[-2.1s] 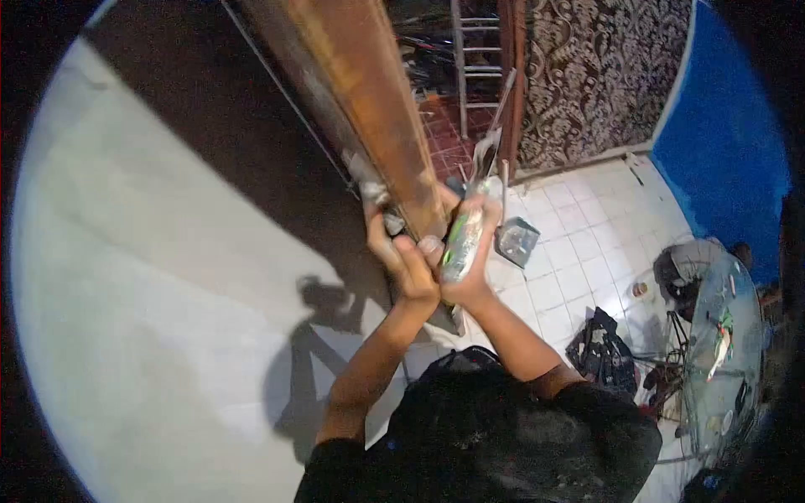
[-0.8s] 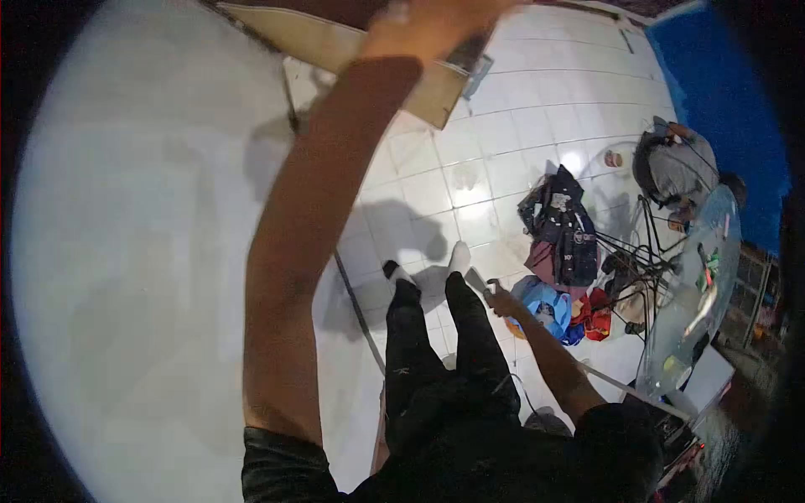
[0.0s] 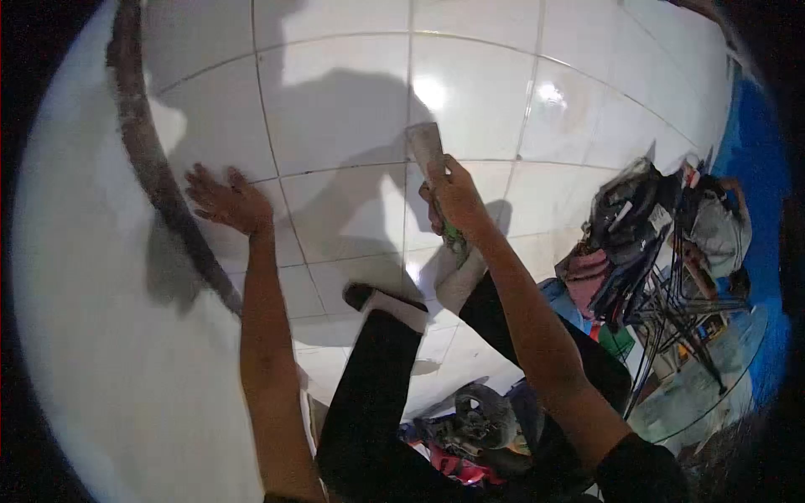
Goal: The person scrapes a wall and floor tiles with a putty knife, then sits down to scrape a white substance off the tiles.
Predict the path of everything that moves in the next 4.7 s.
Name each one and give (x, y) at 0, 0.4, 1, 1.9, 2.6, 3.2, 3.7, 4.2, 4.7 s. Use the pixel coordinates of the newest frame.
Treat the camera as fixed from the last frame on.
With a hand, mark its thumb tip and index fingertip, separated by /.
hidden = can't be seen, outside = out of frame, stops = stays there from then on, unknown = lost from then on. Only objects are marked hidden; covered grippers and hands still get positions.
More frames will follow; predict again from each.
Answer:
putty knife with green handle: (434, 176) (418, 141) (409, 145) (386, 133) (324, 137) (333, 157) (327, 143) (304, 135) (312, 140)
right hand: (431, 169)/(431, 177) (409, 131)/(406, 143) (399, 130)/(397, 143) (370, 123)/(367, 140) (316, 147)/(322, 136) (321, 168)/(334, 153) (319, 162)/(321, 142) (297, 150)/(308, 131) (308, 148)/(320, 154)

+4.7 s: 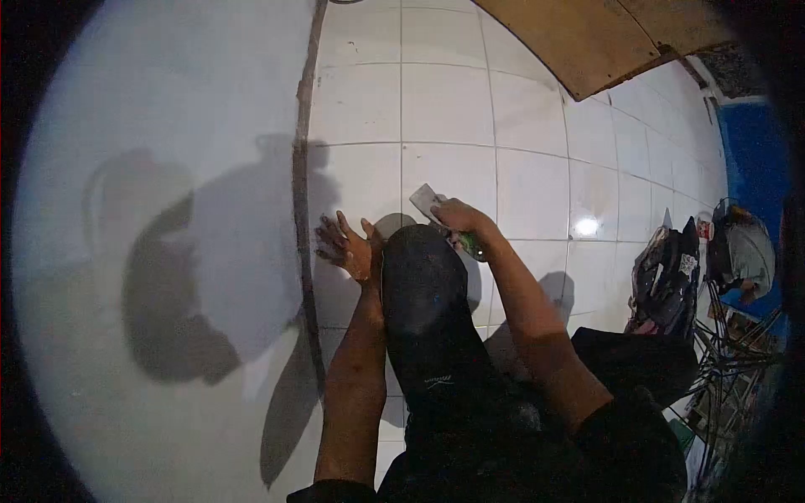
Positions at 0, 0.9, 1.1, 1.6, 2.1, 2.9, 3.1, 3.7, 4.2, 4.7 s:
putty knife with green handle: (435, 210) (388, 183) (387, 190) (382, 193) (380, 191) (388, 182) (377, 187) (332, 167) (345, 179) (327, 160)
right hand: (434, 213)/(438, 224) (398, 196)/(394, 170) (400, 210)/(383, 186) (387, 202)/(369, 189) (388, 202)/(374, 189) (388, 193)/(385, 183) (381, 197)/(378, 190) (336, 185)/(338, 183) (344, 193)/(347, 192) (322, 178)/(324, 175)

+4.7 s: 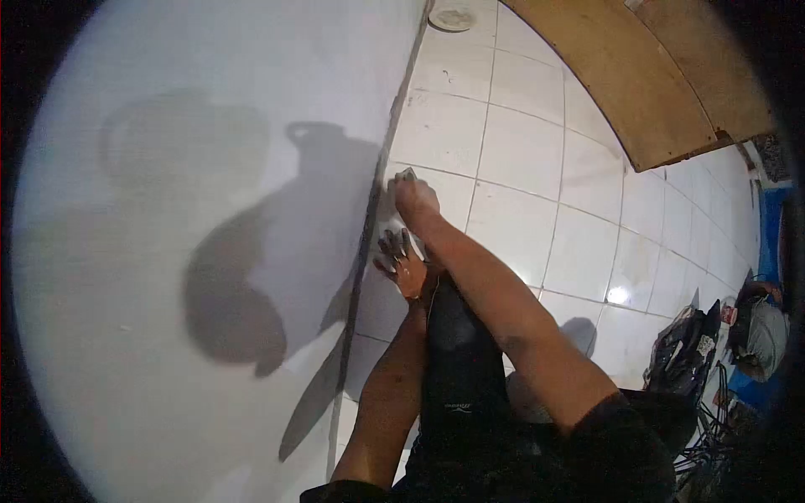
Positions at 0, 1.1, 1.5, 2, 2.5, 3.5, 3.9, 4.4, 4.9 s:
putty knife with green handle: (406, 179) (417, 181) (421, 185) (530, 223) (529, 200) (497, 126) (445, 202) (400, 167) (417, 199)
right hand: (398, 194)/(399, 192) (405, 191)/(407, 193) (419, 196)/(420, 197) (528, 240)/(527, 209) (527, 217)/(523, 194) (494, 137)/(491, 124) (454, 225)/(449, 207) (397, 186)/(398, 173) (422, 218)/(407, 196)

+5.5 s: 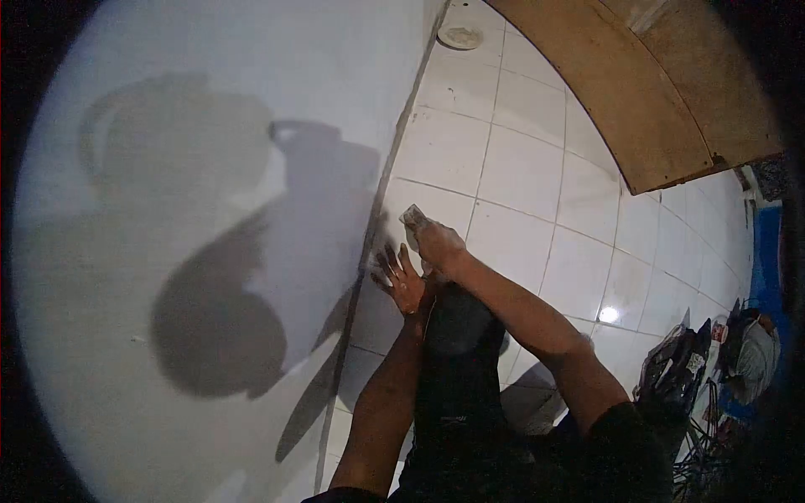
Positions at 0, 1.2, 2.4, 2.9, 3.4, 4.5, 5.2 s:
putty knife with green handle: (415, 221) (397, 217) (523, 265) (660, 359) (663, 461) outside outside
left hand: (426, 261)/(402, 248) (419, 265)/(400, 251) (419, 260)/(399, 246) (457, 267)/(448, 253) (619, 361)/(617, 353) outside/(672, 502) unknown
right hand: (413, 235)/(416, 229) (397, 233)/(392, 221) (522, 279)/(519, 266) (658, 376)/(659, 372) (657, 478)/(658, 473) outside outside

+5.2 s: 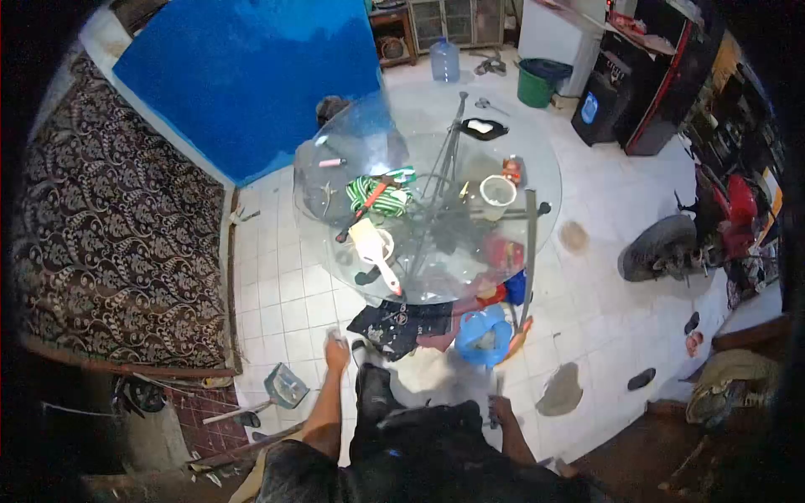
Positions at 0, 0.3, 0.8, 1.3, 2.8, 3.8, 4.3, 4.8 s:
putty knife with green handle: (497, 394) (461, 401) (341, 435) (379, 426) (539, 397) (470, 388) (463, 383) (449, 377)
small pink lighter: (331, 162) (331, 162) (341, 159) (322, 168) hidden (434, 450) (425, 437) (424, 438)
left hand: (343, 340)/(336, 329) (310, 211)/(307, 208) (341, 163)/(342, 155) (324, 166)/(326, 170) outside (438, 444)/(435, 451) (423, 432)/(424, 438) (423, 434)/(424, 440)
right hand: (488, 401)/(484, 398) (450, 399)/(447, 403) (330, 428)/(329, 432) (362, 419)/(365, 424) (537, 405)/(542, 401) (477, 391)/(472, 385) (467, 387)/(461, 383) (453, 382)/(447, 375)

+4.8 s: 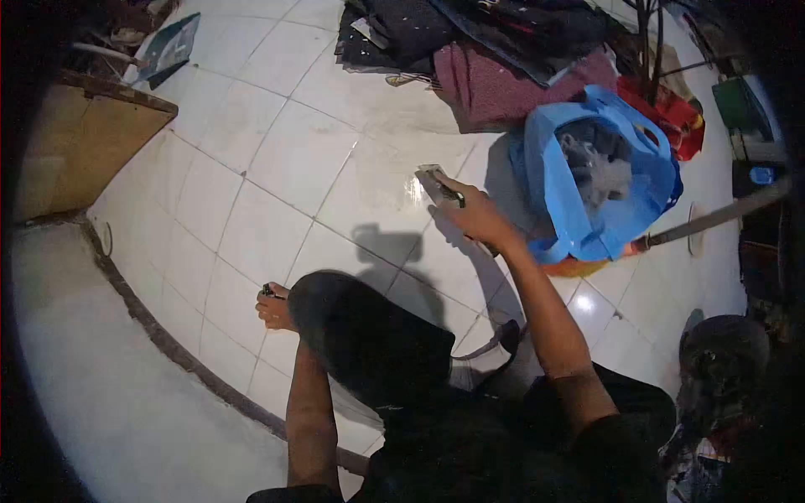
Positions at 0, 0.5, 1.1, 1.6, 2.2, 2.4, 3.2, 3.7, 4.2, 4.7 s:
putty knife with green handle: (440, 186) (456, 250) (426, 205) (437, 221) (440, 222) (434, 212) (438, 226) (416, 208) (394, 180) (443, 254)
small pink lighter: (268, 292) (272, 238) (285, 162) (278, 164) (301, 163) (292, 169) (311, 179) (305, 183) (302, 180) (318, 180)
left hand: (270, 283)/(263, 295) (239, 219)/(253, 232) (284, 147)/(294, 162) (277, 146)/(290, 160) (296, 140)/(306, 151) (284, 145)/(295, 155) (322, 182)/(308, 183) (316, 183)/(304, 187) (312, 179)/(300, 183) (329, 182)/(315, 186)
right hand: (440, 206)/(437, 178) (457, 268)/(453, 244) (432, 228)/(424, 194) (443, 242)/(433, 212) (450, 246)/(434, 214) (444, 236)/(427, 203) (438, 244)/(436, 214) (422, 228)/(413, 197) (402, 201)/(395, 175) (453, 276)/(446, 246)

